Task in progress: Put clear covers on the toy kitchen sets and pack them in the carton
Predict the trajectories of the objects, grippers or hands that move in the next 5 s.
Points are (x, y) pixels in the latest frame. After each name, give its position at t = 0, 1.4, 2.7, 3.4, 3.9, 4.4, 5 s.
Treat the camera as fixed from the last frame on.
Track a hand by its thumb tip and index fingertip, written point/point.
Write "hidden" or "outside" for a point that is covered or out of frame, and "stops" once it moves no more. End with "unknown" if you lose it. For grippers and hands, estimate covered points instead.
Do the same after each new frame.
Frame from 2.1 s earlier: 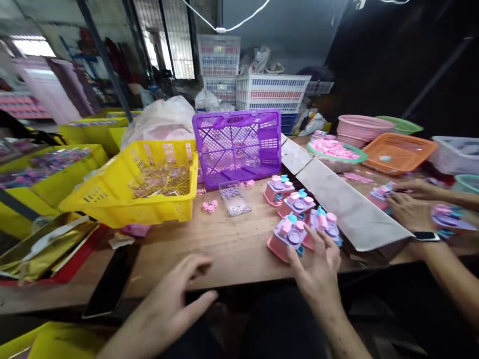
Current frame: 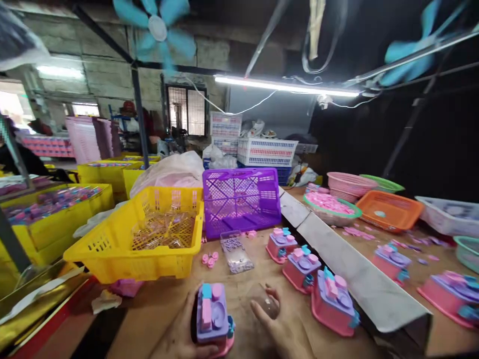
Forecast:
pink and purple toy kitchen set: (213, 317) (215, 312) (218, 314) (222, 315) (224, 311) (226, 311) (229, 313)
clear plastic cover: (263, 302) (224, 303) stops
left hand: (220, 355)/(213, 288) (223, 353)/(209, 292) (218, 353)/(208, 301) (222, 353)/(209, 298) (220, 348)/(209, 292) (223, 350)/(209, 294) (226, 356)/(212, 300)
right hand: (257, 301)/(266, 294) (198, 313)/(195, 277) (194, 313)/(192, 281) (194, 305)/(194, 282) (198, 312)/(196, 283) (199, 315)/(193, 288) (200, 320)/(190, 295)

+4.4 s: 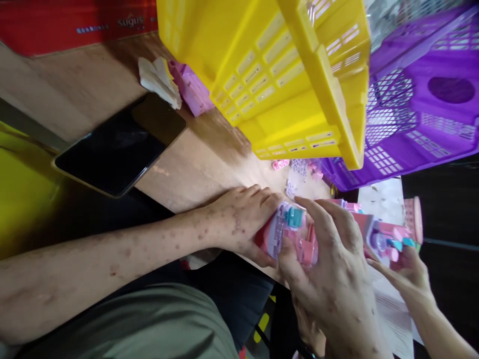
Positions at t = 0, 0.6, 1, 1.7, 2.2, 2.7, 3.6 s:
pink and purple toy kitchen set: (286, 233) (285, 235) (282, 233) (276, 231) (276, 221) (277, 230) (251, 234)
clear plastic cover: (299, 234) (297, 235) (294, 235) (288, 233) (281, 221) (287, 231) (259, 222)
left hand: (272, 262)/(282, 206) (273, 269)/(279, 213) (275, 267)/(284, 209) (281, 235)/(292, 218) (283, 221)/(287, 212) (279, 227)/(284, 202) (265, 211)/(247, 182)
right hand: (287, 236)/(297, 201) (286, 242)/(289, 206) (290, 240)/(290, 207) (292, 241)/(287, 210) (285, 232)/(282, 214) (306, 230)/(309, 194) (394, 247)/(393, 217)

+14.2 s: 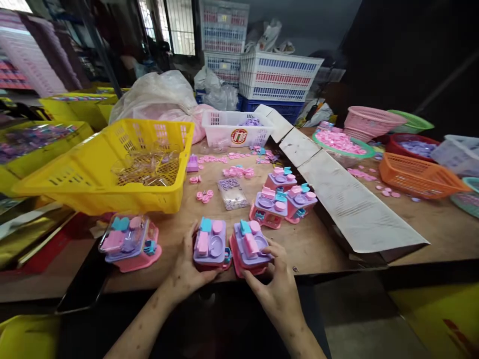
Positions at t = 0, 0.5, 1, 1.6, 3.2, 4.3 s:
pink and purple toy kitchen set: (211, 246) (198, 239) (199, 239) (197, 238) stops
pink and purple toy kitchen set: (251, 248) (234, 238) stops
pink and purple toy kitchen set: (269, 207) (265, 205) (270, 219) (262, 225) stops
pink and purple toy kitchen set: (281, 182) (281, 182) (281, 182) (281, 182) (274, 186) (304, 198)
left hand: (217, 263)/(195, 224) (210, 254)/(180, 220) (204, 251)/(183, 222) (206, 255)/(176, 222) (202, 257)/(181, 230) (198, 255)/(184, 233)
right hand: (248, 264)/(261, 248) (252, 211)/(264, 196) (266, 225)/(272, 221) (277, 207)/(277, 199) (262, 174)/(266, 170) (309, 188)/(298, 174)

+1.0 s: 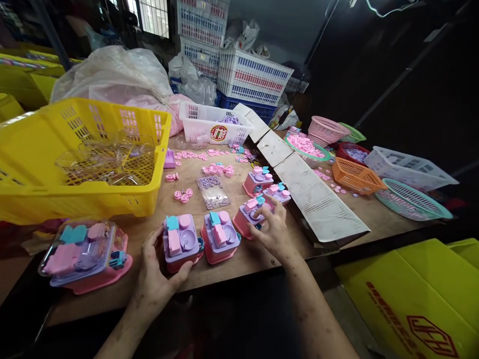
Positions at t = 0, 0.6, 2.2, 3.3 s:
pink and purple toy kitchen set: (258, 182) (258, 182) (254, 184) (280, 196)
left hand: (187, 256)/(161, 226) (190, 259)/(153, 226) (185, 262)/(161, 235) (180, 260)/(165, 239)
right hand: (249, 223)/(255, 219) (261, 205)/(260, 198) (245, 173)/(248, 169) (286, 187)/(276, 174)

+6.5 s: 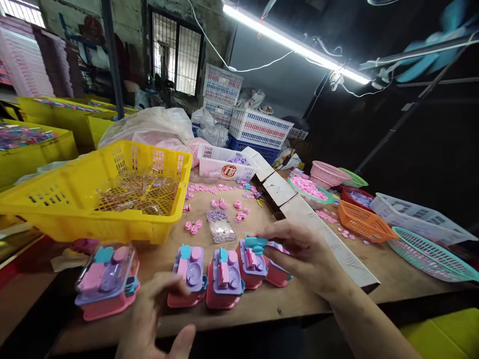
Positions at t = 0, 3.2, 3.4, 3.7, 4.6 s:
small teal plastic part: (255, 242) hidden hidden (175, 262) (243, 321)
small teal plastic part: hidden (249, 194) (248, 197) (268, 224) (261, 335)
right hand: (261, 251)/(257, 238) (241, 194)/(241, 192) (244, 195)/(244, 193) (270, 218)/(267, 211) (270, 326)/(259, 311)

